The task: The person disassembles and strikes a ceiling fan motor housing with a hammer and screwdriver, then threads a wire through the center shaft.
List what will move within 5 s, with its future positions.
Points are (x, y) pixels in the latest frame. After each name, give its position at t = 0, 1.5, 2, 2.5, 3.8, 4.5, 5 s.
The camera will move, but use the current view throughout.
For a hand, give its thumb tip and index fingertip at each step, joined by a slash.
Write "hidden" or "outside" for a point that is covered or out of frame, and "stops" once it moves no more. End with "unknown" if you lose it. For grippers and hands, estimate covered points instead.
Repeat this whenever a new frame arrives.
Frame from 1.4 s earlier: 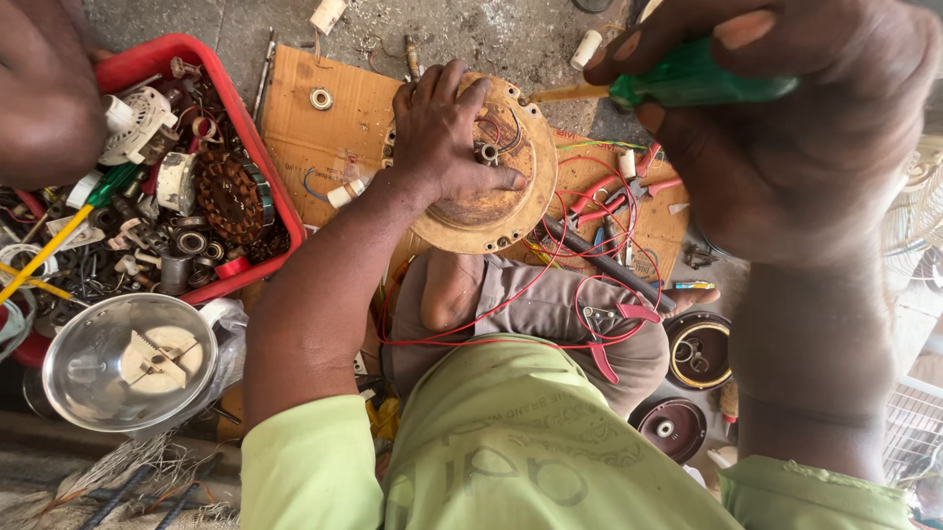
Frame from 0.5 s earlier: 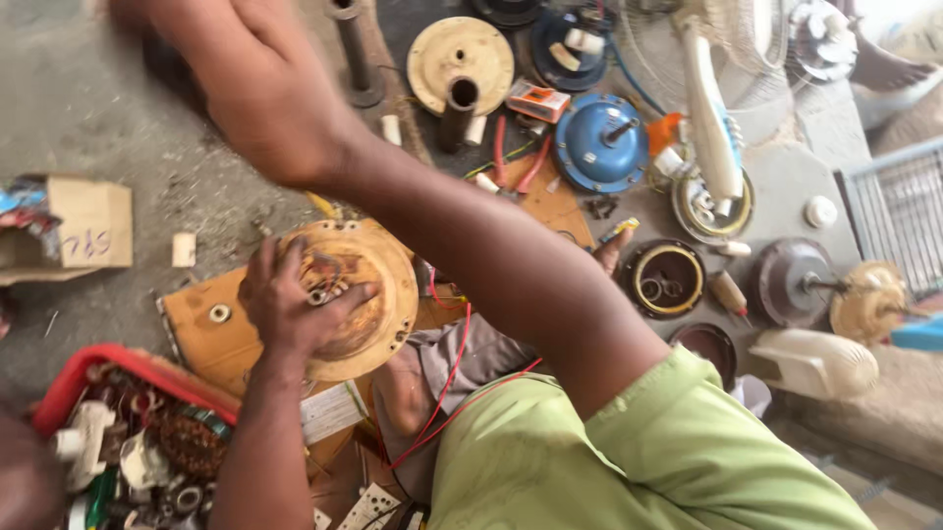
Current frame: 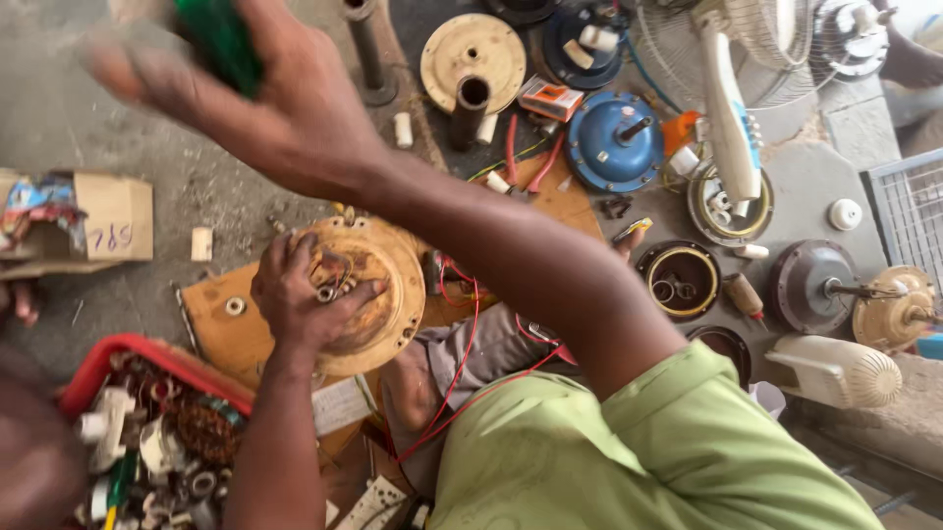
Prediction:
tan and red ceiling fan motor housing: (348, 294) (356, 297) (334, 310) (332, 315) stops
screwdriver with green handle and yellow shaft: (228, 52) (365, 194) hidden hidden (541, 390) stops
hammer with red head and black handle: (492, 310) (492, 310) (492, 310) (492, 310) (531, 276) (582, 239) (431, 301)
left hand: (378, 289)/(313, 236) (293, 352)/(298, 353) (417, 351)/(408, 336) (407, 350)/(406, 358) (263, 360)/(256, 348) (481, 296)/(451, 265) (491, 309)/(452, 267)
right hand: (169, 86)/(183, 59) (340, 221)/(351, 210) unknown

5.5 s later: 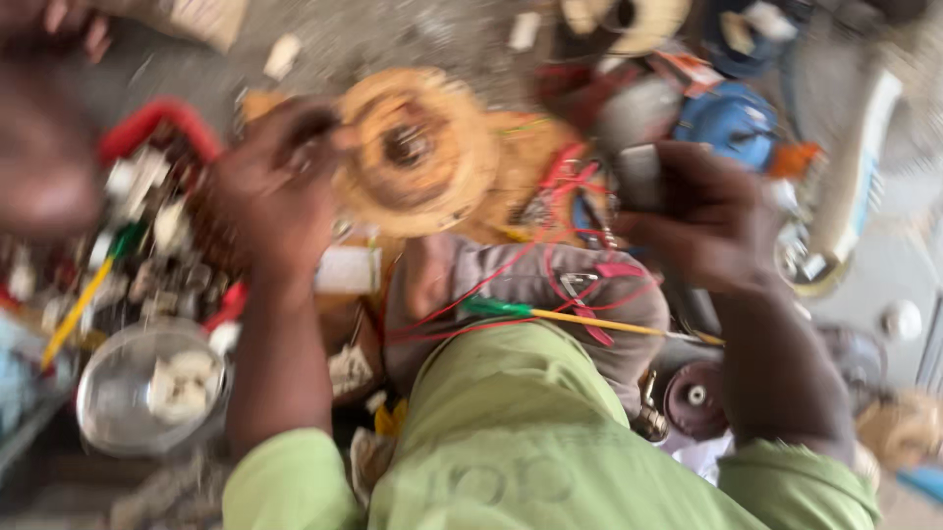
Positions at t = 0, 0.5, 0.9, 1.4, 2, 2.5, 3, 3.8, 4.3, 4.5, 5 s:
tan and red ceiling fan motor housing: (410, 150) (413, 147) (405, 151) (408, 152) (407, 141) (407, 146) (433, 164) (434, 147) (422, 134) (409, 138) (415, 143)
hammer with red head and black handle: (663, 191) (553, 136) (532, 80) (682, 81) (544, 102) (621, 117) (626, 145) (779, 66) (618, 77) (591, 65) (646, 115)
left hand: (367, 143)/(349, 115) (436, 135)/(425, 126) (436, 131)/(411, 122) (428, 117)/(410, 124) (432, 120)/(417, 99) (439, 122)/(411, 93) (442, 142)/(414, 126) (450, 112)/(343, 20) (433, 108)/(331, 22) (431, 115)/(329, 27) (432, 118)/(337, 41)
right hand: (620, 224)/(638, 159) (552, 161)/(541, 106) (537, 126)/(507, 73) (570, 45)/(573, 18) (560, 141)/(546, 88) (574, 132)/(557, 88) (591, 145)/(580, 84) (607, 82)/(616, 83) (554, 107)/(550, 82) (574, 133)/(557, 101) (632, 113)/(631, 32)

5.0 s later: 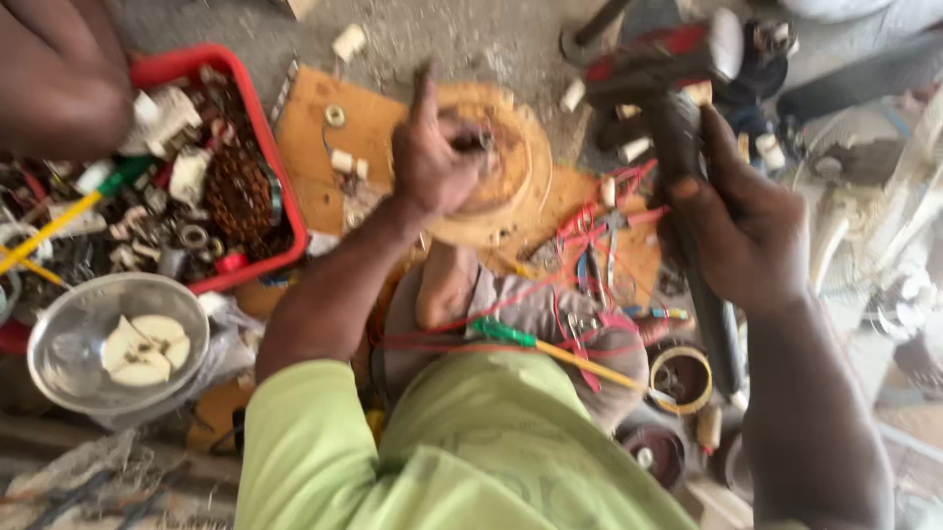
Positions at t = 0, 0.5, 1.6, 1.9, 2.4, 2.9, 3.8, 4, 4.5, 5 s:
tan and red ceiling fan motor housing: (474, 165) (474, 172) (498, 187) (494, 179) (494, 180) (487, 171) (493, 173) (485, 186) (481, 175) (473, 176)
hammer with red head and black handle: (688, 199) (653, 225) (736, 203) (629, 187) (736, 196) (705, 158) (603, 203) (694, 231) (703, 246) (672, 263)
left hand: (492, 147)/(432, 56) (496, 196)/(450, 86) (517, 173)/(472, 89) (515, 169)/(476, 83) (511, 169)/(465, 94) (504, 159)/(466, 94) (497, 174)/(466, 119) (495, 175)/(462, 133) (486, 153)/(459, 146) (490, 162)/(452, 109)
right hand: (690, 196)/(701, 132) (637, 240)/(651, 175) (639, 214)/(636, 168) (633, 223)/(635, 178) (682, 200)/(681, 164) (672, 213)/(715, 149) (599, 204)/(594, 204) (655, 185)/(640, 196) (710, 225)/(714, 173) (654, 263)/(661, 234)

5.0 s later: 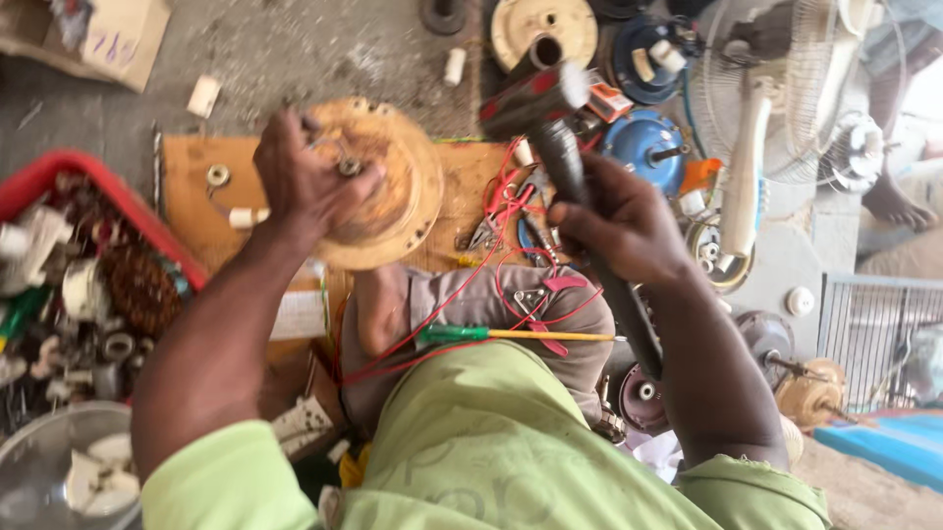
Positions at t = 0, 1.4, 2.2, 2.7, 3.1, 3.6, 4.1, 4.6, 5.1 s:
tan and red ceiling fan motor housing: (365, 183) (380, 183) (380, 172) (391, 188) (394, 190) (378, 196) (312, 174) (369, 179) (372, 178)
hammer with red head and black handle: (582, 206) (485, 201) (480, 192) (499, 200) (510, 204) (545, 205) (615, 218) (582, 282) (540, 224)
left hand: (378, 162)/(313, 122) (397, 146)/(325, 92) (387, 148)/(324, 101) (391, 162)/(338, 119) (398, 174)/(354, 135) (382, 167)/(339, 140) (248, 141)/(288, 125) (385, 155)/(353, 99) (400, 159)/(296, 98)
right hand: (563, 213)/(564, 179) (480, 202)/(465, 153) (447, 199)/(462, 188) (470, 201)/(459, 146) (502, 197)/(510, 199) (516, 199)/(505, 140) (599, 196)/(588, 181) (555, 260)/(558, 246) (516, 227)/(512, 160)

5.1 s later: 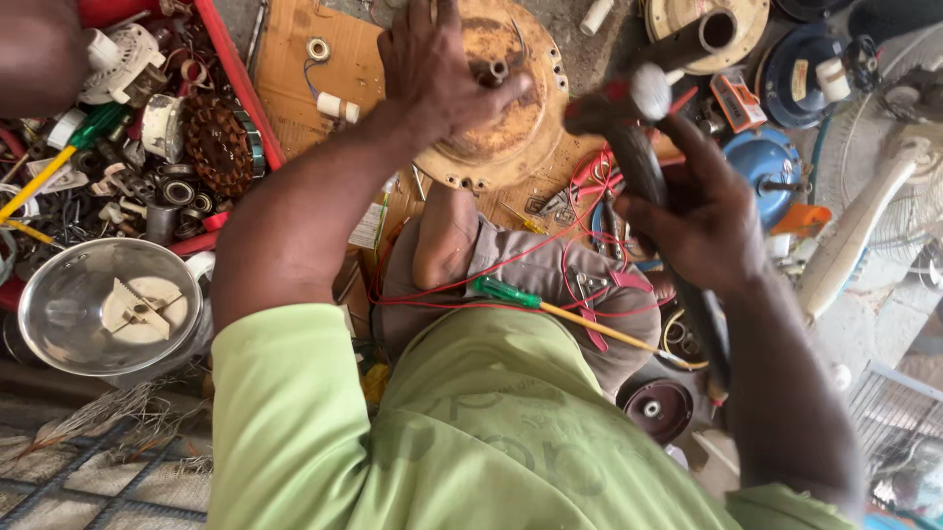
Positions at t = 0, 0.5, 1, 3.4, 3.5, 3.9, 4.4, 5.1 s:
tan and red ceiling fan motor housing: (486, 103) (486, 110) (493, 120) (486, 129) (487, 121) (491, 88) (482, 121) (495, 105)
hammer with red head and black handle: (660, 213) (780, 184) (795, 223) (675, 219) (713, 209) (677, 286) (661, 281) (630, 195)
left hand: (523, 93)/outside (521, 90)/outside (524, 105)/(476, 24) (520, 118)/(472, 15) unknown
right hand: (634, 207)/(658, 135) (663, 173)/(692, 82) (742, 163)/(717, 154) (641, 208)/(677, 120) (693, 213)/(741, 123) (682, 241)/(678, 235) (664, 242)/(658, 232) (612, 190)/(644, 117)

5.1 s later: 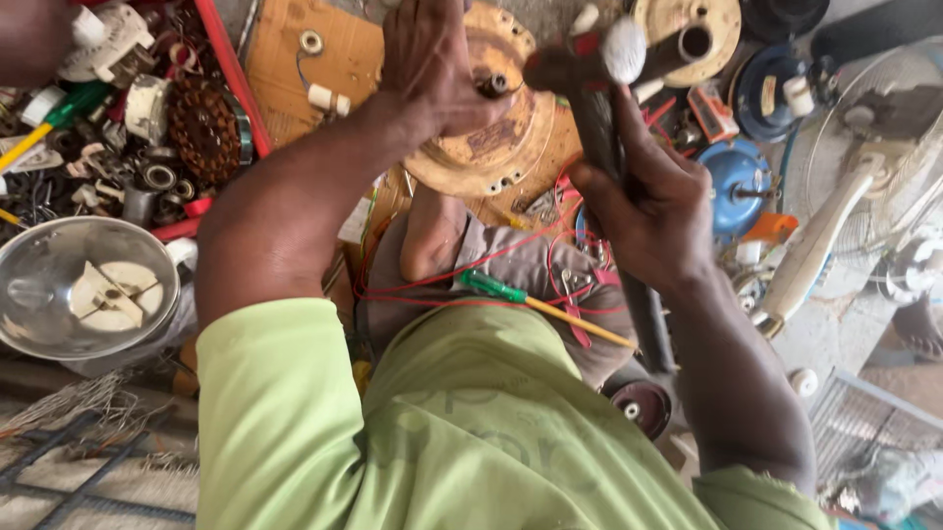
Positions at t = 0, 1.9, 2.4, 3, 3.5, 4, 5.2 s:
tan and red ceiling fan motor housing: (480, 103) (483, 133) (465, 124) (418, 143) (332, 152) (392, 140) (496, 144)
hammer with red head and black handle: (611, 184) (701, 221) (697, 237) (636, 274) (634, 233) stops
dark ribbed plastic spool stand: hidden hidden hidden (496, 84) (492, 71) outside hidden
left hand: (512, 100)/outside (510, 122)/(479, 83) (473, 80)/(463, 73) (360, 111)/(414, 76) (281, 123)/(324, 88) (332, 102)/(373, 97) (498, 128)/(454, 104)
right hand: (593, 184)/(624, 115) (673, 118)/(726, 11) (702, 221)/(737, 165) (601, 233)/(615, 214) (515, 80)/(515, 62) (555, 3)/outside (558, 134)/(532, 135)

